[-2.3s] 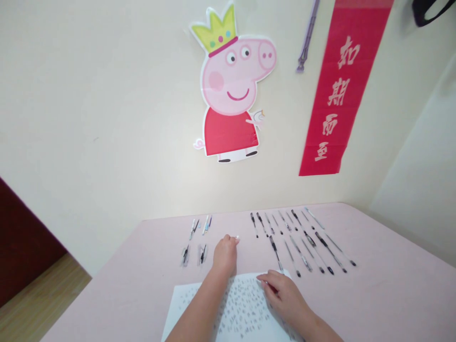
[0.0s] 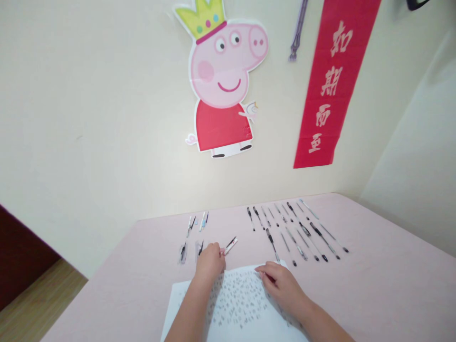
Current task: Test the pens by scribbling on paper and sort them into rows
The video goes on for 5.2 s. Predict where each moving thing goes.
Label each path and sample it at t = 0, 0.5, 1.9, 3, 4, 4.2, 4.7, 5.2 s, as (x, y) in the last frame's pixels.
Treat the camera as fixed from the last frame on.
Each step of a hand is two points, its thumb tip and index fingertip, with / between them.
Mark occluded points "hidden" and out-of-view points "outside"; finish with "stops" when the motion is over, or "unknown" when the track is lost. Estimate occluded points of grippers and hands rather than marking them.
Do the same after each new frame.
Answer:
white pen barrel: (231, 246) (231, 246) (231, 246) (231, 246) (230, 245) (232, 241) (254, 248) (261, 250)
pink translucent pen grip: (222, 250) hidden (231, 246) (241, 249) (223, 245) (220, 244) (225, 244) (230, 244)
black ink refill with yellow end: (231, 242) (240, 234) (241, 267) (249, 264) (230, 266) (227, 266) (241, 268) (238, 253)
left hand: (221, 253)/(220, 255) (236, 249)/(234, 255) (231, 236)/(241, 242) (254, 254)/(255, 252) (225, 254)/(222, 253) (230, 252)/(225, 253) (253, 256)/(249, 260) (241, 241)/(237, 246)
right hand: (260, 272)/(254, 275) (262, 271)/(252, 258) (250, 295)/(238, 286) (255, 281)/(247, 263) (256, 280)/(250, 257) (257, 280)/(250, 258) (256, 276)/(250, 254) (262, 268)/(255, 258)

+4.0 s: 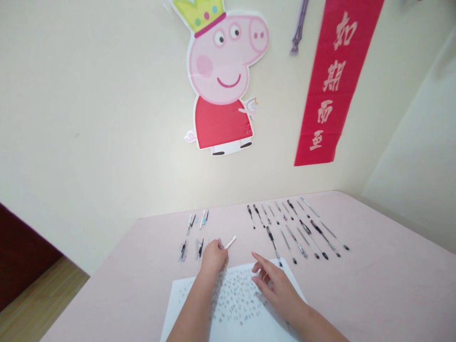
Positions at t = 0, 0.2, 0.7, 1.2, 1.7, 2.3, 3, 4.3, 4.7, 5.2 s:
white pen barrel: (230, 243) (232, 239) (254, 246) (261, 248) (250, 260) (251, 255) (253, 254) (259, 252) (257, 255) (258, 257)
pink translucent pen grip: (223, 243) (220, 242) (224, 242) (229, 242) (220, 239) (233, 241) (235, 242) (237, 244) stops
black ink refill with yellow end: (230, 264) (226, 264) (241, 266) (237, 251) (229, 244) (239, 246) hidden hidden hidden hidden
left hand: (225, 252)/(221, 251) (229, 250)/(225, 250) (253, 254)/(248, 258) (241, 239)/(237, 244) (229, 233)/(225, 239) (232, 234)/(239, 238) (237, 238)/(242, 239) (241, 241)/(243, 241) stops
right hand: (255, 278)/(250, 255) (256, 277)/(250, 256) (256, 274)/(250, 252) (261, 266)/(254, 255) (258, 271)/(249, 263) (261, 265)/(253, 259) (261, 263)/(255, 256) (264, 259)/(264, 260) (265, 257)/(267, 274) (265, 259)/(265, 271)

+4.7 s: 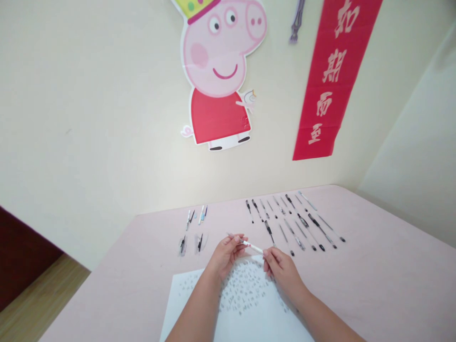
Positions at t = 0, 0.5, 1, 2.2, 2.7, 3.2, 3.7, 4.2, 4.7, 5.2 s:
white pen barrel: (256, 248) (256, 250) (254, 248) (254, 248) (254, 248) (257, 247) (256, 250) (255, 252) (256, 251) (281, 256)
pink translucent pen grip: (236, 238) (237, 239) (236, 239) (236, 239) (236, 238) (239, 240) (241, 242) (240, 242) (241, 242) (259, 250)
left hand: (240, 237)/(243, 236) (242, 237)/(244, 236) (241, 237)/(243, 236) (242, 237)/(244, 237) (242, 237)/(244, 236) (234, 231)/(241, 232) (234, 231)/(242, 231) (235, 232)/(242, 232) (235, 232)/(244, 233) (250, 241)/(262, 243)
right hand: (264, 250)/(265, 266) (263, 252)/(264, 263) (262, 253)/(263, 260) (264, 252)/(261, 265) (262, 253)/(262, 263) (262, 255)/(261, 254) (265, 251)/(263, 266) (261, 254)/(261, 261) (262, 251)/(261, 255) (266, 251)/(260, 243)

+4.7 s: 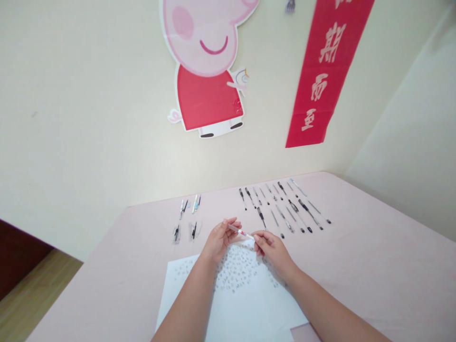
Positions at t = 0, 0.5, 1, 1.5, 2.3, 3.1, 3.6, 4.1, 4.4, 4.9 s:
white pen barrel: (248, 236) (272, 239) (280, 232) (278, 238) (275, 244) (273, 244) (272, 245) (272, 243) (272, 244) (278, 243)
pink translucent pen grip: (234, 228) (251, 235) (262, 237) (259, 241) (262, 250) (260, 252) (260, 252) (260, 251) (261, 251) (263, 246)
left hand: (227, 219)/(236, 220) (242, 226)/(254, 228) (240, 264)/(243, 251) (249, 279)/(248, 257) (253, 286)/(257, 266) stops
right hand: (254, 236)/(252, 239) (257, 236)/(252, 229) (256, 238)/(259, 236) (253, 242)/(253, 242) (259, 255)/(256, 256) (258, 255)/(256, 257) (259, 257)/(256, 259) (260, 257)/(257, 259) (260, 256)/(258, 258) (259, 251)/(257, 252)

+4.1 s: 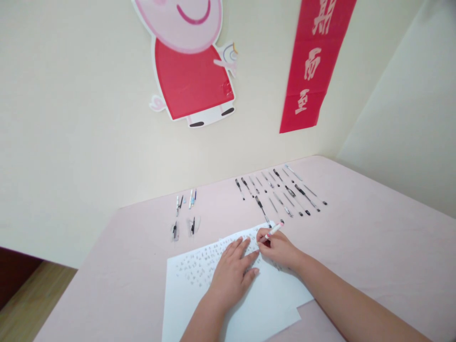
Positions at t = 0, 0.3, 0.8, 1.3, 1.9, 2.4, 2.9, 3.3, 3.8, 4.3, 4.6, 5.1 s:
white pen barrel: (274, 230) (274, 230) (280, 229) (279, 232) (276, 251) (266, 251) (235, 208) (232, 194) stops
pink translucent pen grip: (263, 238) (264, 239) (265, 234) (263, 235) (261, 239) (260, 232) (232, 198) (231, 187) stops
right hand: (262, 245)/(259, 247) (262, 244)/(260, 246) (261, 239)/(259, 239) (260, 238)/(258, 239) (259, 243)/(251, 238) (261, 240)/(252, 224) (261, 238)/(253, 222) (262, 237)/(252, 221) (261, 237)/(252, 221) (260, 236)/(251, 224) (259, 237)/(250, 230) (260, 237)/(250, 233)

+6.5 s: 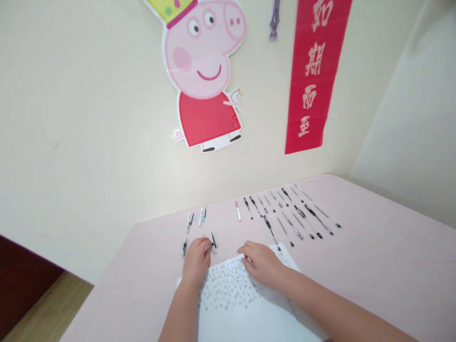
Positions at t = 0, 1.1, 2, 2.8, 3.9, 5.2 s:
right hand: (246, 259)/(237, 255) (217, 247)/(213, 244) (221, 237)/(221, 237) (219, 239)/(217, 240) (216, 246)/(211, 248) (218, 240)/(217, 241)

